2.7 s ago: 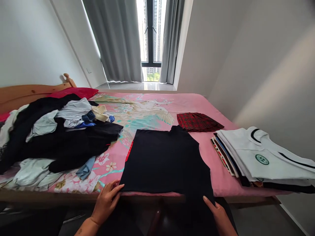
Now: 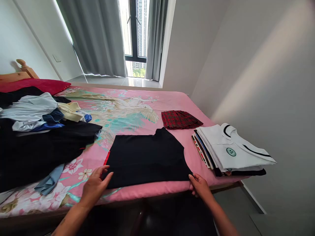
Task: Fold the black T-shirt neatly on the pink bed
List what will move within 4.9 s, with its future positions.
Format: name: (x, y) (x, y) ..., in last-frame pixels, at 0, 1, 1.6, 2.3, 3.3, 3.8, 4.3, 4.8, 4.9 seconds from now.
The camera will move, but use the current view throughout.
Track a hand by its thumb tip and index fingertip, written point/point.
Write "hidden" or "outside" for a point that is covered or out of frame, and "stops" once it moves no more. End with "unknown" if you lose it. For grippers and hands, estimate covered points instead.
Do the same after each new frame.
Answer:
left hand: (114, 173)/(111, 167) (167, 167)/(170, 160) (170, 165)/(171, 155) (160, 174)/(162, 160) (101, 187)/(112, 178) (104, 199)/(118, 187) (133, 187)/(133, 171) (130, 177)/(131, 165) (138, 171)/(140, 161)
right hand: (189, 174)/(190, 177) (176, 175)/(173, 167) (174, 168)/(174, 160) (170, 167)/(170, 158) (187, 176)/(180, 170) (190, 184)/(181, 176) (172, 174)/(169, 164) (169, 166)/(166, 159) (164, 162)/(162, 156)

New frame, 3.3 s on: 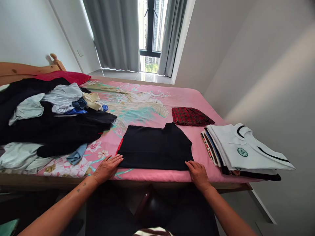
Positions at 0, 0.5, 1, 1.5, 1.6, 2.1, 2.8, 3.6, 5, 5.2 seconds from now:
black T-shirt with red heart print: (156, 148) (156, 152) (156, 153) (155, 152) (157, 152) (152, 155) (152, 157) (156, 159) (153, 156) (152, 155)
left hand: (115, 166)/(124, 160) (118, 175)/(129, 167) (141, 170)/(143, 157) (140, 161)/(141, 151) (147, 157)/(149, 149) (140, 139)/(140, 133) (130, 131)/(134, 128) (122, 148)/(127, 148) (169, 150)/(172, 147) (171, 155)/(174, 146)
right hand: (193, 168)/(186, 162) (195, 175)/(187, 167) (178, 165)/(176, 156) (175, 157)/(174, 151) (171, 153)/(169, 147) (168, 145)/(167, 140) (172, 129)/(173, 126) (185, 155)/(182, 152) (190, 150)/(188, 147) (189, 149)/(187, 148)

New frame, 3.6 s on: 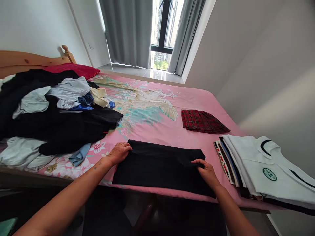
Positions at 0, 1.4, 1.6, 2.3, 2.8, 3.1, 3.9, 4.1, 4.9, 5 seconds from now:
black T-shirt with red heart print: (163, 167) (161, 165) (160, 164) (157, 163) (157, 164) (158, 163) (163, 168) stops
left hand: (127, 151)/(132, 151) (179, 159)/(182, 157) (182, 166)/(185, 156) (193, 158)/(196, 154) (188, 173)/(197, 163) (187, 173)/(196, 163) (142, 153)/(145, 145) (139, 150)/(135, 142) (127, 149)/(120, 154) (127, 150)/(120, 155)
right hand: (197, 167)/(193, 163) (204, 162)/(201, 159) (203, 162)/(201, 160) (191, 164)/(188, 155) (204, 155)/(201, 147) (207, 149)/(203, 145) (185, 159)/(186, 152) stops

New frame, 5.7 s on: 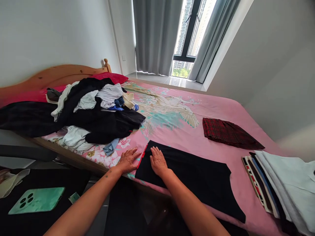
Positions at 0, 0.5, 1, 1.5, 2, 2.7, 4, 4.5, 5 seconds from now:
black T-shirt with red heart print: (187, 176) (185, 169) (212, 175) (213, 176) (215, 177) (211, 177) (212, 180) (201, 180) (205, 160)
right hand: (152, 157)/(151, 149) (156, 150)/(154, 144) (207, 162)/(217, 160) (242, 178)/(221, 162) (249, 175)/(241, 165) (236, 209)/(231, 219) (200, 176)/(197, 164) (192, 159)/(185, 150) (208, 140)/(204, 138)

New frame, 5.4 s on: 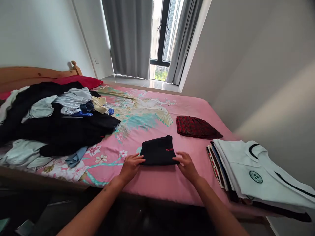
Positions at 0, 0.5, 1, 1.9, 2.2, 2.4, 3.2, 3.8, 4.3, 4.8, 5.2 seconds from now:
black T-shirt with red heart print: (158, 151) (165, 154) (158, 139) (155, 163) stops
left hand: (139, 163)/(146, 160) (145, 156)/(146, 154) (140, 152)/(143, 149) (140, 153)/(139, 158) (141, 151)/(139, 155) (142, 151)/(139, 155) (144, 151)/(139, 153) (144, 152)/(139, 154) (140, 153)/(137, 155) (143, 147)/(139, 150) (141, 147)/(139, 152)
right hand: (180, 163)/(174, 158) (184, 154)/(183, 154) (179, 153)/(177, 151) (174, 155)/(172, 156) (170, 153)/(171, 155) (171, 151)/(171, 155) (171, 151)/(172, 155) (170, 152)/(171, 155) (170, 151)/(172, 154) (171, 148)/(172, 152) (172, 150)/(173, 154)

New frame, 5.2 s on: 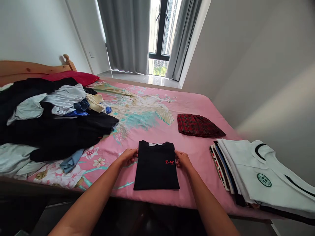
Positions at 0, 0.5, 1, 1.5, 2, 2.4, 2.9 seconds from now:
left hand: (141, 149)/(139, 154) (142, 157)/(138, 160) (140, 160)/(136, 163) (140, 161)/(135, 166) unknown
right hand: (174, 150)/(175, 155) (173, 157)/(175, 161) (174, 160)/(176, 165) (175, 164)/(176, 168) (177, 169)/(180, 174) (177, 172)/(181, 179) (178, 178)/(179, 182)

